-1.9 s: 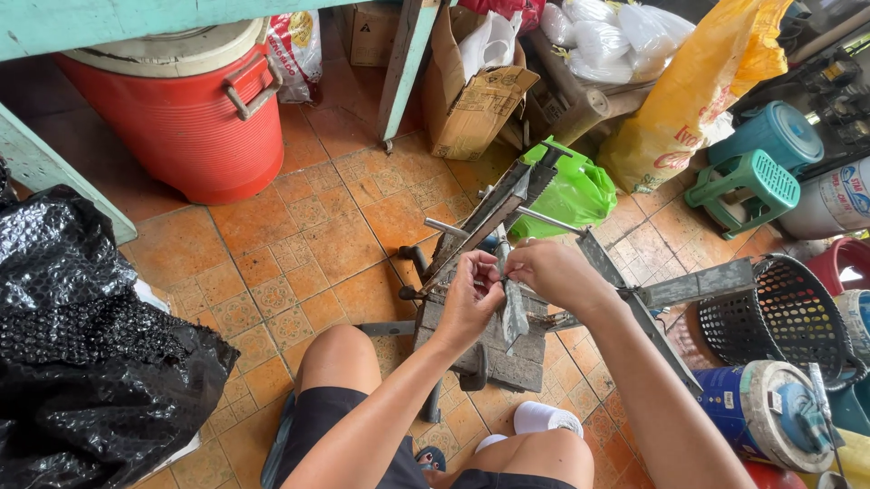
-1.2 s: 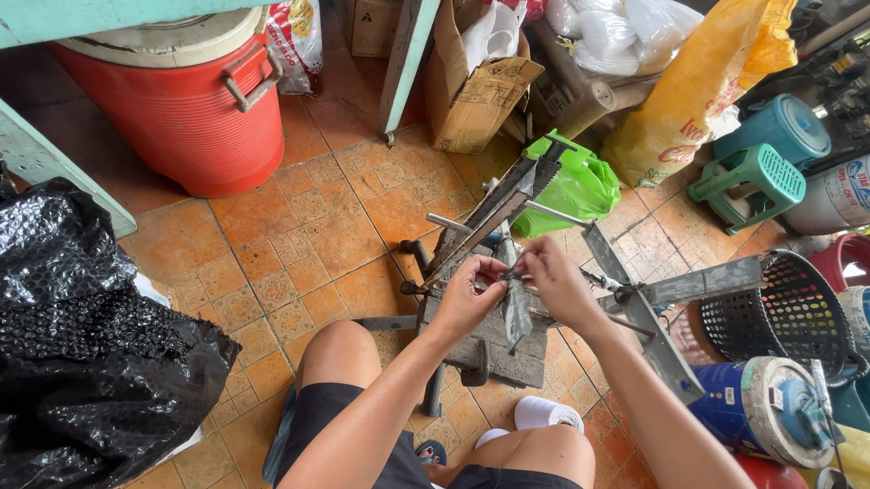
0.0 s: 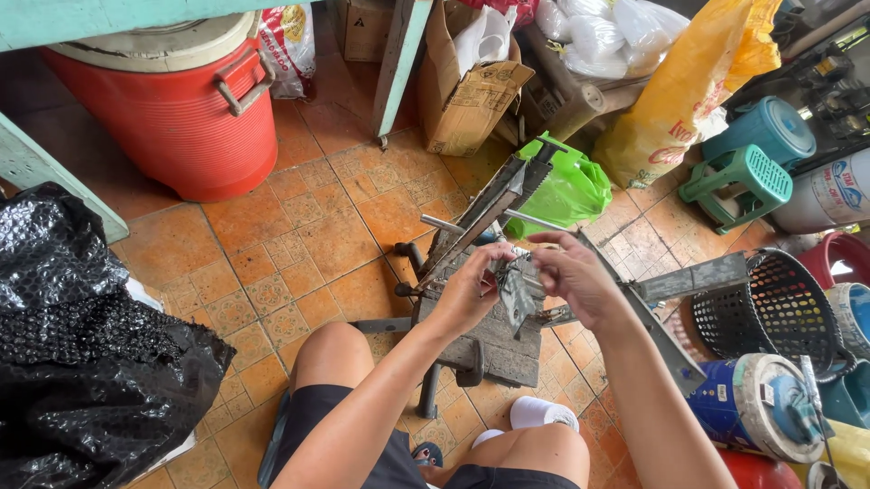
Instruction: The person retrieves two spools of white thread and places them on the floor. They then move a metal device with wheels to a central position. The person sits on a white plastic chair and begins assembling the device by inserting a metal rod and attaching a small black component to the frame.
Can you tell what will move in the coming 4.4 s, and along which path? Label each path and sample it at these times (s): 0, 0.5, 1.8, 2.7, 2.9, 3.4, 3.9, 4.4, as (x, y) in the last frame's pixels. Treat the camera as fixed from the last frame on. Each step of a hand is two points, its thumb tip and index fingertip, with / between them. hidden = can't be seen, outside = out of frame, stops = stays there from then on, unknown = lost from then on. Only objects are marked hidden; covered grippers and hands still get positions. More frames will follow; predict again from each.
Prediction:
long metal rod: (598, 276) (595, 275) (597, 297) (601, 298) (599, 297) (593, 296) (603, 292) (613, 283)
thin gray tie strip: (517, 262) (537, 254) (508, 264) (503, 267) (501, 266) (496, 252) (502, 249) (510, 259)
left hand: (497, 288)/(512, 254) (499, 280)/(513, 243) (498, 272)/(494, 256) (493, 277)/(492, 260) (498, 280)/(498, 270) (478, 252)/(480, 250) (500, 264)/(503, 232) (514, 274)/(510, 264)
right hand: (538, 249)/(534, 235) (577, 257)/(573, 244) (534, 247)/(527, 251) (513, 248)/(513, 246) (506, 240)/(497, 243) (519, 258)/(507, 242) (518, 258)/(512, 253) (538, 257)/(533, 234)

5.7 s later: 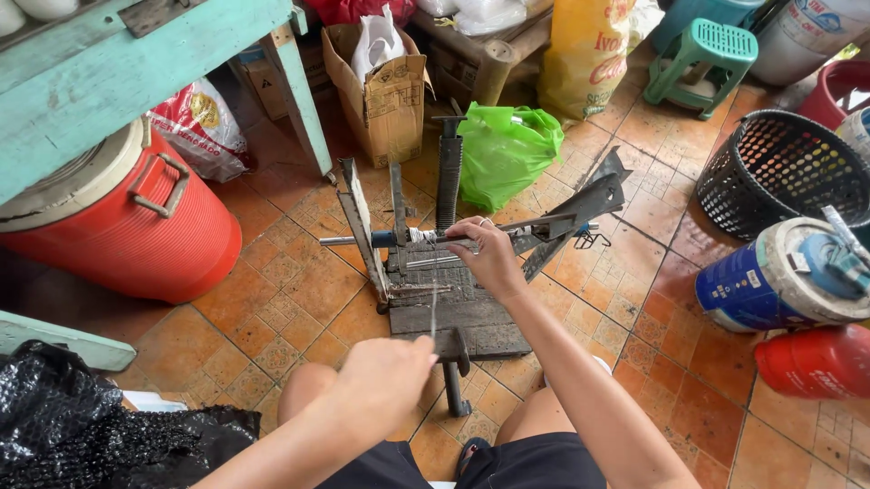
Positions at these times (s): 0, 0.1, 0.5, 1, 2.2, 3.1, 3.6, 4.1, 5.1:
metal winding device with wooden base: (451, 272) (450, 274) (449, 273) (442, 272) (415, 270) (445, 277) (455, 274) stops
long metal rod: (487, 230) (487, 230) (497, 222) (487, 220) hidden (465, 240) (474, 236) (502, 226) (527, 211)
thin gray tie strip: (434, 307) (424, 311) (421, 296) (455, 288) (449, 267) (402, 250) (383, 270) (389, 265) hidden
left hand: (434, 362)/(420, 359) (417, 367)/(401, 366) (413, 365)/(401, 374) (458, 360)/(458, 356) (429, 342)/(451, 317) (419, 269)/(412, 266) (400, 271)/(398, 268) (407, 267)/(409, 258) (436, 231)/(444, 214)
right hand: (451, 248)/(447, 234) (454, 247)/(448, 232) (449, 229)/(443, 219) (439, 227)/(440, 210) (439, 182)/(432, 171) (419, 260)/(406, 255) (510, 200)/(518, 185) (613, 181)/(616, 166) (516, 202)/(518, 181)

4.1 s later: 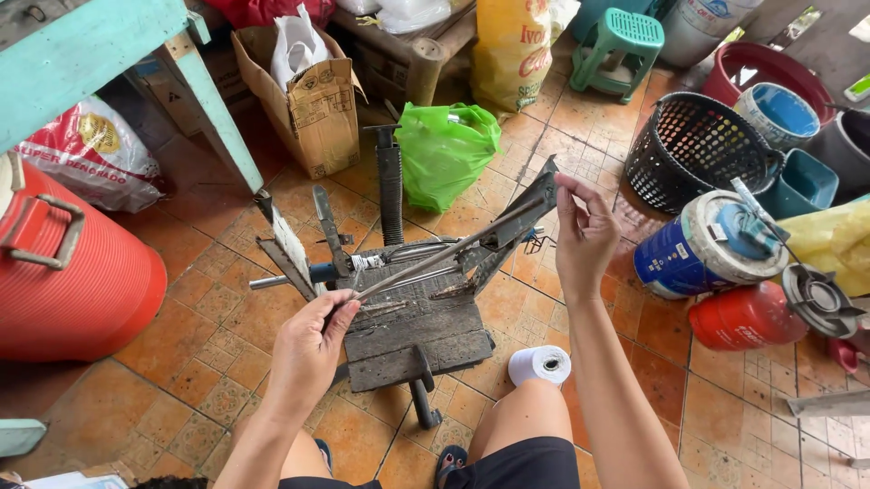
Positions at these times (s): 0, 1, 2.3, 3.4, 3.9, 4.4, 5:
long metal rod: (451, 251) (476, 236) (457, 219) (455, 241) (440, 246) (435, 249) (434, 252)
thin gray tie strip: (333, 310) hidden (311, 264) (216, 254) (308, 215) (314, 218) (313, 259)
left hand: (354, 310)/(356, 298) (381, 269)/(388, 249) (307, 285)/(329, 244) (186, 242)/(214, 229) (302, 251)/(321, 236) (306, 255)/(325, 234) (304, 260)/(325, 239)
right hand: (558, 193)/(560, 178) (464, 229)/(463, 206) (420, 232)/(410, 213) (423, 253)/(409, 229) (419, 251)/(411, 240) (418, 251)/(407, 241) (392, 261)/(381, 251)

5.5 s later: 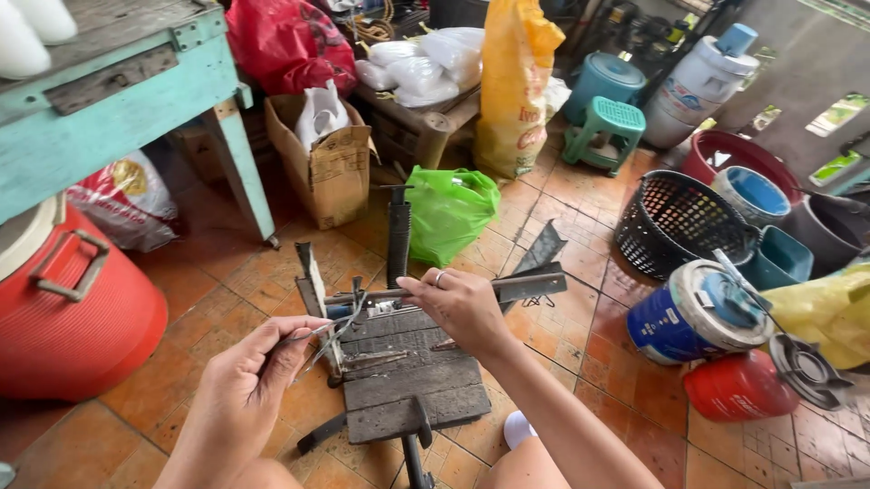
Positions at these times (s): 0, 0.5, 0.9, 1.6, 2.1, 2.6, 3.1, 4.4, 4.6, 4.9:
metal winding device with wooden base: (405, 340) (415, 343) (415, 340) (424, 346) (404, 353) (445, 348) (440, 354) (365, 363) (363, 366) (354, 370)
long metal rod: (446, 288) (457, 294) (457, 291) (460, 299) (460, 302) (462, 303) (471, 297) (447, 287) stops
thin gray tie strip: (334, 329) (343, 334) (343, 334) (327, 336) (344, 332) (354, 332) (360, 309) (305, 376) (284, 348) (304, 241)
left hand: (304, 346)/(324, 332) (313, 342)/(334, 330) (315, 344)/(335, 330) (307, 352)/(326, 331) (347, 345)/(337, 302) (365, 342)/(354, 288) (364, 336)/(354, 288) (243, 452)/(269, 410) (224, 377)/(249, 343) (256, 222)/(264, 211)
right hand: (410, 300)/(402, 280) (420, 303)/(412, 285) (426, 302)/(419, 285) (433, 313)/(430, 293) (431, 311)/(425, 294) (436, 306)/(433, 293) (413, 324)/(391, 285) (359, 317)/(355, 261) (357, 317)/(355, 263) (357, 324)/(352, 272)

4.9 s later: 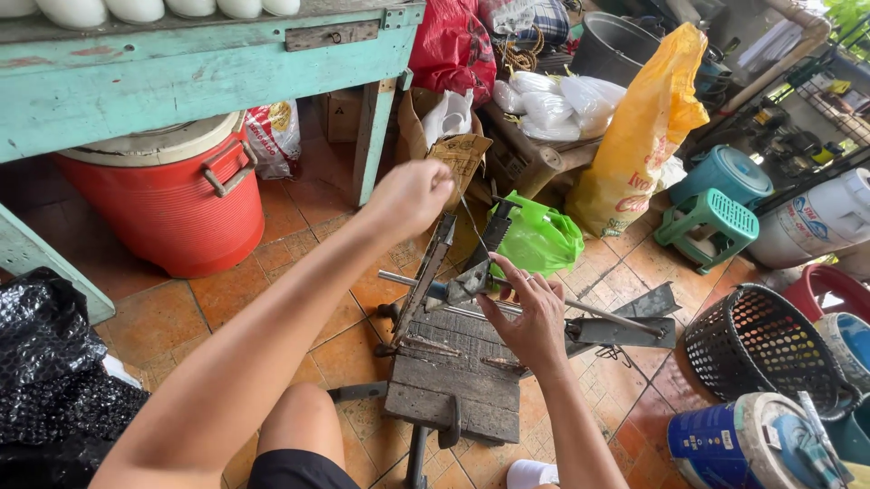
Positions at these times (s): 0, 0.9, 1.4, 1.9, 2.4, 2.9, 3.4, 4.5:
metal winding device with wooden base: (465, 337) (471, 341) (482, 347) (502, 353) (500, 356) (493, 354) (445, 349) (421, 355)
long metal rod: (570, 302) (571, 303) (573, 312) (583, 326) (592, 324) (586, 299) (553, 296) (543, 319)
thin gray tie strip: (466, 213) (475, 325) (468, 255) (473, 288) (477, 294) (483, 301) (466, 284) (465, 277)
left hand: (441, 183)/(443, 177) (446, 390)/(438, 390) (470, 224)/(461, 203) (459, 229)/(450, 217) (537, 272)/(535, 273) (475, 325)/(482, 323) (456, 282)/(459, 284) (468, 281)/(462, 279)
right hand: (476, 300)/(492, 255) (481, 297)/(496, 253) (473, 307)/(491, 266) (478, 318)/(494, 278) (486, 312)/(509, 298) (497, 298)/(512, 289) (470, 287)/(482, 248) (468, 309)/(475, 270)

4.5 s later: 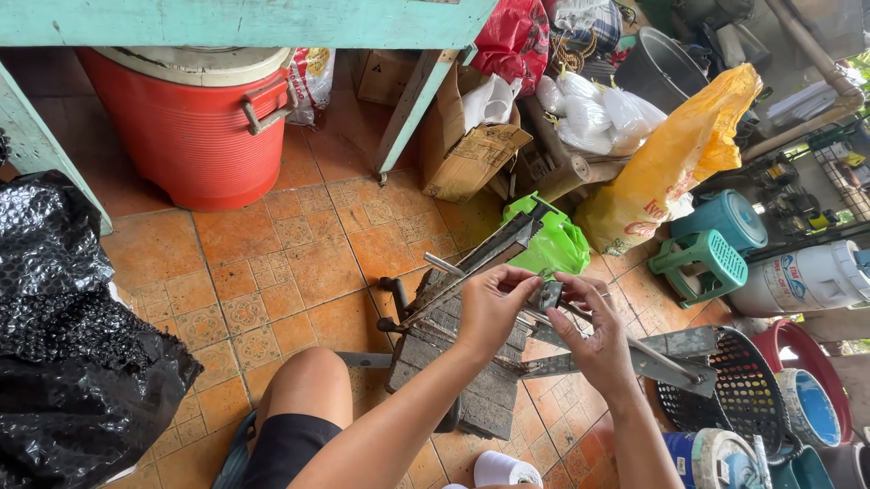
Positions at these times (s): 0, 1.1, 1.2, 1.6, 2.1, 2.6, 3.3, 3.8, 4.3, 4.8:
metal winding device with wooden base: (483, 346) (487, 346) (487, 346) (480, 343) (480, 344) (497, 340) (517, 340) (510, 339) stops
long metal rod: (625, 338) (628, 340) (630, 342) (623, 338) hidden hidden (665, 352) (671, 350) hidden hidden
left hand: (544, 282)/(536, 279) (532, 293)/(531, 278) (530, 292)/(527, 275) (533, 288)/(531, 277) (546, 285)/(542, 284) (543, 294)/(537, 291) (539, 285)/(533, 279) (547, 288)/(535, 276) (545, 290)/(525, 268) (535, 298)/(534, 273)
right hand: (545, 312)/(557, 274) (546, 310)/(557, 284) (551, 306)/(553, 289) (555, 290)/(544, 294) (557, 298)/(545, 287) (552, 305)/(549, 286) (567, 293)/(553, 295) (572, 291)/(553, 285) (554, 284)/(553, 285) (556, 282)/(552, 289)

